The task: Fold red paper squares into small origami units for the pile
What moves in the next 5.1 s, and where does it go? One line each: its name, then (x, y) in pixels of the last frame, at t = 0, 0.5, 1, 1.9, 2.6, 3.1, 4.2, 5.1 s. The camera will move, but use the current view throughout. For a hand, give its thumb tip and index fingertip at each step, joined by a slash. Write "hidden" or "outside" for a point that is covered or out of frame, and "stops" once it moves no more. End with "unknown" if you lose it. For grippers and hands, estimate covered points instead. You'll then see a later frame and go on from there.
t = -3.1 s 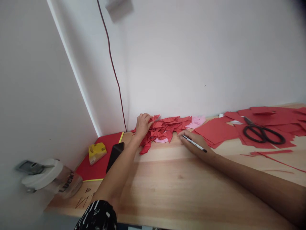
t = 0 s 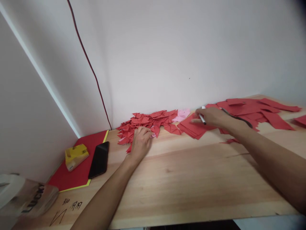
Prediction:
white marker pen with black tip: (202, 118) (190, 132) (191, 134) (187, 132) (209, 116) (204, 113) (192, 119) (212, 126)
red paper square: (194, 125) (194, 125) (194, 125) (194, 125) (194, 125) (187, 124) (151, 134) (159, 149)
left hand: (151, 135)/(154, 135) (152, 136)/(155, 137) (153, 137)/(156, 138) (155, 138)/(157, 140) (154, 138)/(157, 140) (154, 138)/(157, 140) (155, 129)/(159, 126) (161, 143)/(162, 139)
right hand: (191, 123)/(196, 121) (185, 127)/(188, 124) (184, 130)/(186, 124) (183, 124)/(187, 123) (202, 117)/(205, 114) (198, 114)/(200, 112) (178, 115)/(181, 114) (208, 117)/(203, 116)

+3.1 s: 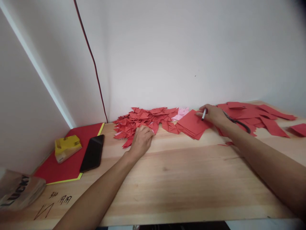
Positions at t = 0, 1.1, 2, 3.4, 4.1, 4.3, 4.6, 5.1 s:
white marker pen with black tip: (204, 114) (196, 118) (211, 127) (219, 126) stops
red paper square: (194, 123) (168, 133) (161, 147) (154, 153) (155, 150) (158, 152) stops
left hand: (152, 134)/(155, 136) (155, 126)/(159, 123) (159, 140)/(160, 136) (175, 170)/(167, 161) (161, 166)/(168, 165) (159, 169)/(167, 169) (159, 168)/(166, 166) (158, 167)/(164, 167)
right hand: (198, 114)/(200, 112) (181, 113)/(184, 112) (208, 118)/(203, 117) (176, 156)/(172, 158) (174, 148)/(175, 150) (174, 149)/(176, 150) (173, 149)/(176, 151) (176, 147)/(179, 150)

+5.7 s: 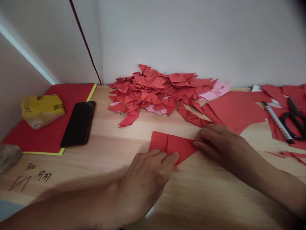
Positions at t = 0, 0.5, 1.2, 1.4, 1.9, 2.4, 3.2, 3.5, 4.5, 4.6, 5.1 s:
red paper square: (172, 146) (172, 145) (171, 145) (172, 144) (172, 143) (172, 144) (165, 145) (163, 144) (168, 146) stops
left hand: (167, 164)/(173, 165) (164, 164)/(174, 160) (163, 163)/(175, 158) (160, 162)/(174, 157) (161, 161)/(175, 157) (163, 161)/(174, 156) (166, 167)/(170, 167) (166, 165)/(170, 163) (176, 180)/(179, 161) (175, 178)/(177, 162) (174, 177)/(177, 164)
right hand: (196, 141)/(202, 145) (197, 140)/(205, 145) (199, 137)/(206, 143) (205, 136)/(205, 140) (197, 171)/(181, 161) (210, 172)/(196, 152) (184, 166)/(172, 141) (178, 161)/(167, 138) (182, 202)/(174, 164) (187, 194)/(179, 161) (187, 201)/(174, 168)

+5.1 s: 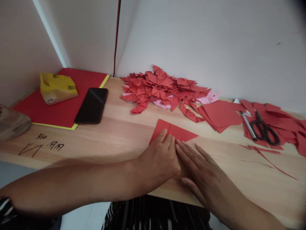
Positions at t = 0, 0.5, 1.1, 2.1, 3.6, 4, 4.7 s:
left hand: (174, 154)/(177, 146) (168, 157)/(173, 147) (166, 161)/(172, 148) (164, 158)/(172, 149) (161, 157)/(169, 151) stops
right hand: (182, 173)/(176, 147) (183, 169)/(175, 148) (175, 163)/(170, 138) (186, 155)/(183, 131) (171, 147)/(176, 151) (175, 145)/(178, 149) (198, 141)/(208, 147)

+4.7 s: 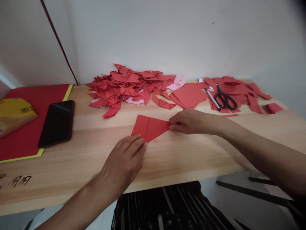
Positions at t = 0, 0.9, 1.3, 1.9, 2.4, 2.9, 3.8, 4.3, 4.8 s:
red paper square: (150, 128) (143, 127) (148, 129) (150, 128) (151, 127) (151, 128) (154, 129) (158, 126) (157, 130)
left hand: (141, 153)/(147, 146) (141, 153)/(148, 144) (141, 153)/(148, 146) (141, 153)/(146, 148) (142, 153)/(147, 148) (141, 154)/(147, 147) (134, 144)/(140, 139) (144, 132)/(143, 133) (152, 153)/(154, 140)
right hand: (173, 127)/(182, 129) (149, 137)/(158, 134) (151, 128)/(161, 127) (149, 150)/(145, 150) (158, 155)/(145, 148) (176, 141)/(166, 134) (185, 157)/(177, 153) (167, 163)/(153, 153) (163, 172)/(156, 150)

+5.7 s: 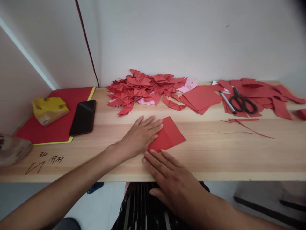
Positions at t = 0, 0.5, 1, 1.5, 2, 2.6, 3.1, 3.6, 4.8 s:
red paper square: (167, 135) (167, 138) (169, 141) (171, 147) (175, 163) (172, 175) (163, 109) (148, 100) (159, 103)
black scissors: (241, 102) (241, 102) (238, 101) (242, 99) (243, 91) (253, 79) (223, 89) (189, 110) (193, 127)
left hand: (155, 135)/(162, 127) (160, 136)/(163, 129) (162, 140)/(159, 134) (163, 146)/(161, 140) (170, 170)/(170, 150) (166, 179)/(161, 171) (164, 111)/(162, 110) (150, 100)/(148, 101) (162, 102)/(160, 101)

